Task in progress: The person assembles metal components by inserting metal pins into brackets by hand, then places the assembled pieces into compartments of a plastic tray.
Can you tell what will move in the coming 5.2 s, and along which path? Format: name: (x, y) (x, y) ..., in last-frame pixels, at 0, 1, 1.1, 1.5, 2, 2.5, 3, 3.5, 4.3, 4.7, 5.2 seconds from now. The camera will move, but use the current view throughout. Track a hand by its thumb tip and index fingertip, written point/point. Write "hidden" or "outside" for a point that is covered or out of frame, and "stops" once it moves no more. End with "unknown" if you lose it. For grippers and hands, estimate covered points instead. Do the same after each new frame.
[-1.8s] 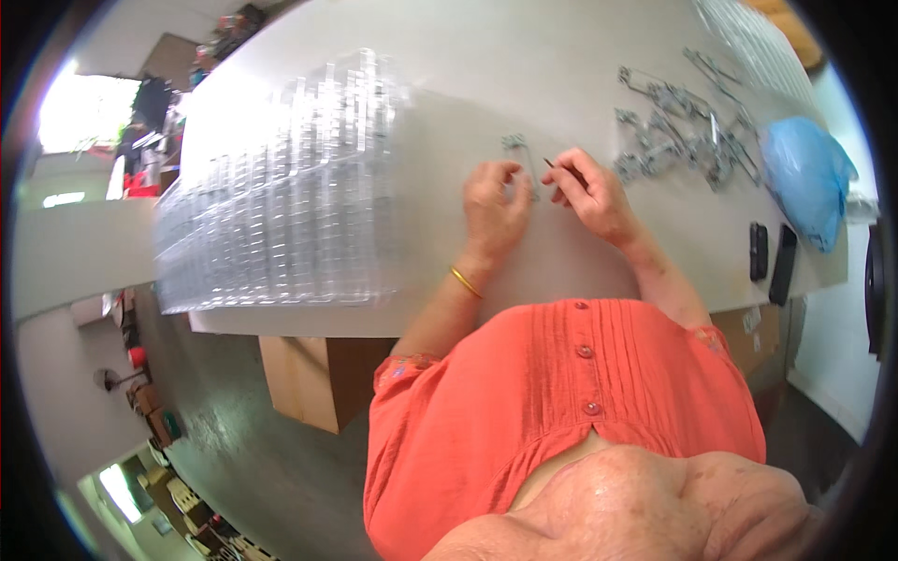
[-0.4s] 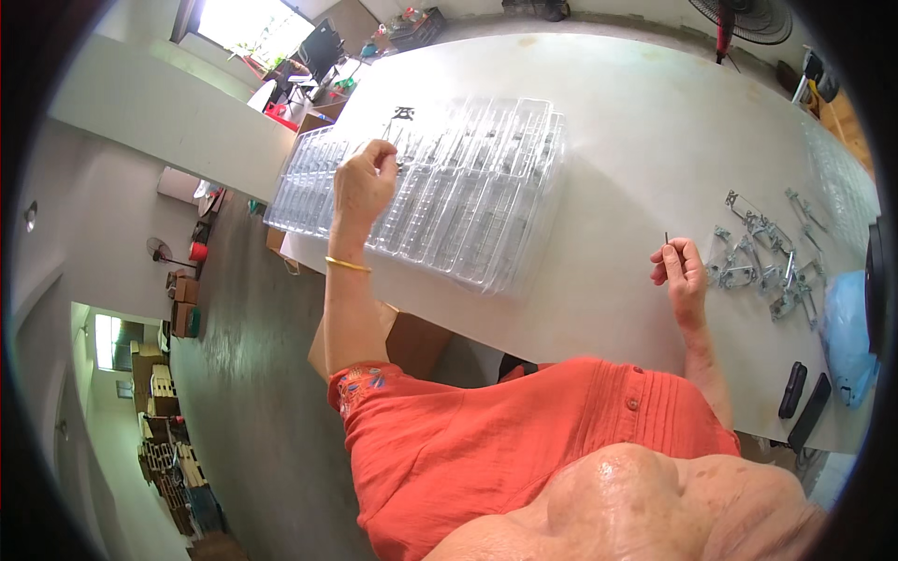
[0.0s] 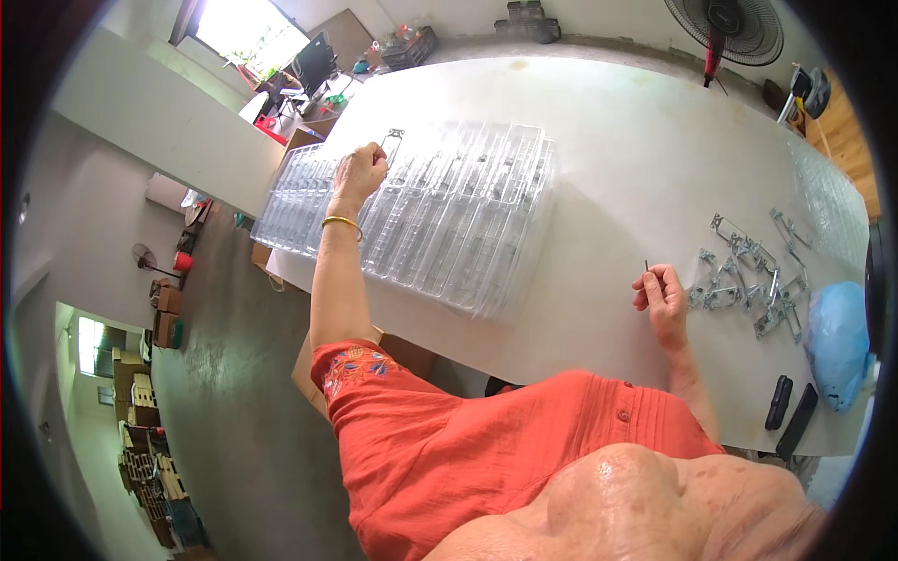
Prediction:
metal wire bracket with end plates: hidden hidden hidden hidden hidden hidden hidden (714, 275) (739, 260) (729, 239) (628, 235)
thin dark metal pin tool: (647, 266) (643, 269) (642, 269) (634, 272) (595, 295) (579, 317) hidden hidden hidden hidden (625, 287)
left hand: (379, 160)/(381, 157) (385, 161)/(388, 161) (382, 160)/(384, 158) (384, 142)/(378, 144) (656, 175)/(646, 167) (719, 295)/(713, 279) (712, 286)/(706, 282) (707, 278)/(698, 271) (732, 298)/(743, 281) (723, 233)/(739, 241) (618, 213)/(642, 236)
right hand: (648, 273)/(644, 277) (644, 275)/(641, 280) (644, 275)/(641, 280) (638, 281)/(633, 282) (602, 306)/(601, 305) (576, 323)/(575, 315) (581, 313)/(571, 301) (579, 320)/(575, 314) (583, 320)/(575, 310) (577, 324)/(572, 320) (630, 295)/(632, 293)

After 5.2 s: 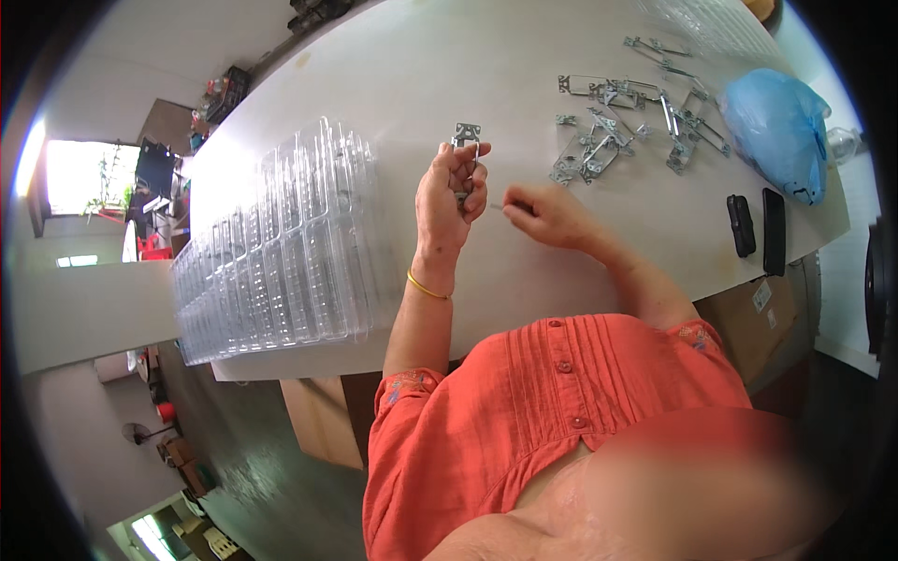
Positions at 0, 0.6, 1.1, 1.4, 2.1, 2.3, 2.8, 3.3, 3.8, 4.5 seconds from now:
metal wire bracket with end plates: (466, 158) (496, 188) (492, 184) (498, 185) (504, 189) (504, 192) (495, 194) (489, 192) (501, 190) (528, 202)
thin dark metal pin tool: (500, 206) (511, 171) (512, 175) (511, 175) (508, 178) (512, 179) (523, 157) (512, 175) (511, 177) (522, 180)
left hand: (441, 145)/(483, 150) (477, 176)/(512, 186) (484, 183)/(504, 189) (494, 187)/(502, 190) (510, 197)/(500, 187) (512, 201)/(501, 189) (484, 184)/(511, 194) (473, 181)/(504, 189) (500, 195)/(508, 203) (522, 211)/(520, 203)
right hand: (510, 211)/(511, 207) (524, 179)/(524, 176) (523, 182)/(524, 180) (523, 183)/(521, 174) (519, 181)/(515, 179) (520, 183)/(517, 181) (529, 168)/(528, 166) (523, 182)/(519, 177) (525, 170)/(511, 181) (526, 182)/(525, 185)

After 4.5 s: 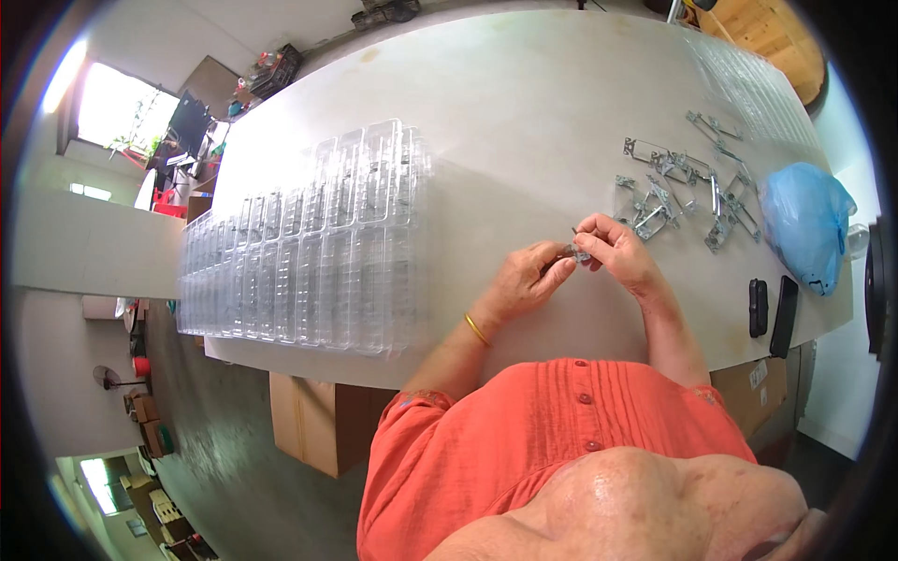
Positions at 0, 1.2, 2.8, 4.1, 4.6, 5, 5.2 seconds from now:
metal wire bracket with end plates: (577, 254) (556, 235) (546, 239) (555, 242) (560, 251) (571, 263) (579, 269)
thin dark metal pin tool: (575, 231) (570, 235) (575, 218) (564, 234) (564, 239) (573, 233) (605, 205)
left hand: (571, 262)/(568, 253) (552, 242)/(558, 250) (543, 251)/(545, 215) (554, 249)/(554, 242) (566, 258)/(561, 247) (569, 270)/(565, 257) (575, 282)/(575, 274)
right hand: (579, 234)/(577, 237) (577, 244)/(573, 248) (584, 226)/(575, 235) (583, 239)/(578, 231) (572, 245)/(567, 245) (579, 239)/(577, 239) (600, 218)/(597, 222)

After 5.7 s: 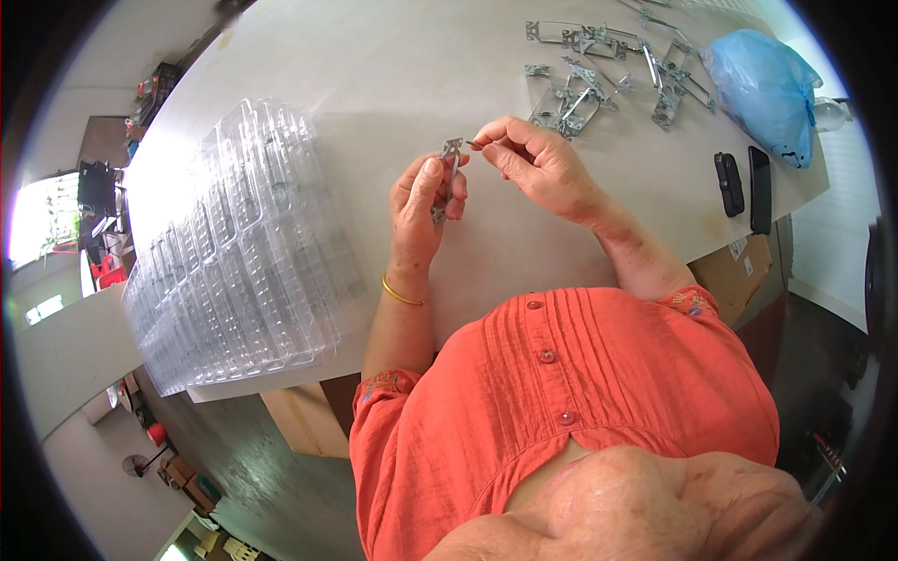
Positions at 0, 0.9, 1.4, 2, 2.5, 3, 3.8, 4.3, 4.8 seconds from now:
metal wire bracket with end plates: (448, 175) (479, 169) (497, 179) (455, 177) (475, 158) (492, 153) (487, 155) (479, 147) (491, 145)
thin dark metal pin tool: (473, 143) (480, 152) (490, 161) (476, 146) (490, 152) (493, 149) (486, 144) (507, 106) (508, 104)
left hand: (430, 160)/(462, 157) (474, 177)/(478, 170) (495, 193)/(495, 184) (440, 160)/(470, 161) (468, 165)/(472, 158) (489, 168)/(487, 161) (492, 171)/(475, 151) (428, 159)/(439, 145) (463, 163)/(462, 162)
right hand: (488, 147)/(480, 146) (494, 144)/(480, 158) (495, 155)/(494, 166) (492, 150)/(482, 155) (490, 156)/(488, 167) (502, 150)/(502, 162) (499, 148)/(492, 152) (515, 115)/(511, 121) (516, 115)/(513, 120)

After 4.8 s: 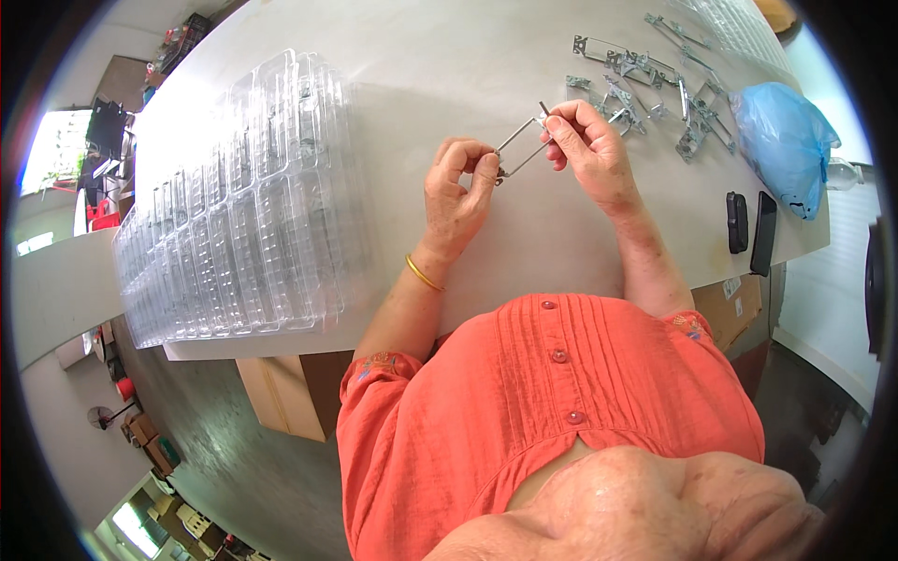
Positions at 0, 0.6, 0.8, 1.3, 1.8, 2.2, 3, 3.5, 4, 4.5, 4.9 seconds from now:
metal wire bracket with end plates: (521, 146) (526, 148) (529, 150) (527, 154) (526, 176) (524, 188) (473, 158) (487, 148) (490, 150) (497, 166) (502, 160)
thin dark metal pin tool: (544, 109) (548, 111) (551, 106) (550, 109) (529, 128) (508, 140) (519, 129) (505, 147) (507, 147) (509, 147) (540, 117)
left hand: (491, 158)/(490, 157) (503, 159)/(498, 163) (509, 161)/(502, 162) (532, 191)/(524, 154) (549, 196)/(531, 148) (542, 205)/(544, 171) (451, 142)/(491, 144) (477, 150)/(499, 154) (485, 158)/(489, 158) (509, 168)/(503, 157) (499, 165)/(508, 168)
right hand: (551, 121)/(546, 126) (552, 119)/(546, 124) (555, 113)/(549, 120) (556, 116)/(549, 121) (537, 132)/(531, 139) (523, 150)/(511, 154) (526, 140)/(523, 146) (519, 157)/(514, 158) (520, 158)/(520, 157) (519, 157)/(515, 159) (544, 130)/(539, 132)

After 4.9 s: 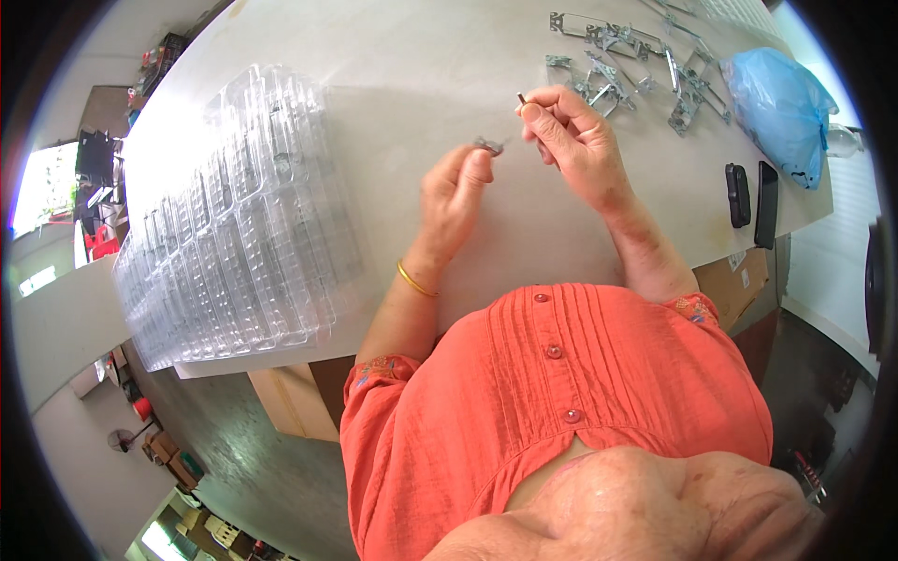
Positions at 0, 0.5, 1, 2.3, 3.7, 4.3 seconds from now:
metal wire bracket with end plates: (487, 147) (467, 143) (483, 146) (481, 142) (463, 108) (406, 147)
thin dark metal pin tool: (522, 100) (493, 128) (494, 130) (495, 143) (496, 124) (521, 93)
left hand: (483, 153)/(495, 155) (449, 140)/(479, 143) (477, 153)/(486, 153) (471, 150)/(480, 155) (481, 127)/(476, 134) (402, 201)/(395, 209)
right hand: (527, 114)/(523, 116) (508, 137)/(505, 136) (512, 127)/(499, 141) (504, 150)/(502, 160) (505, 132)/(503, 124) (525, 109)/(517, 103)

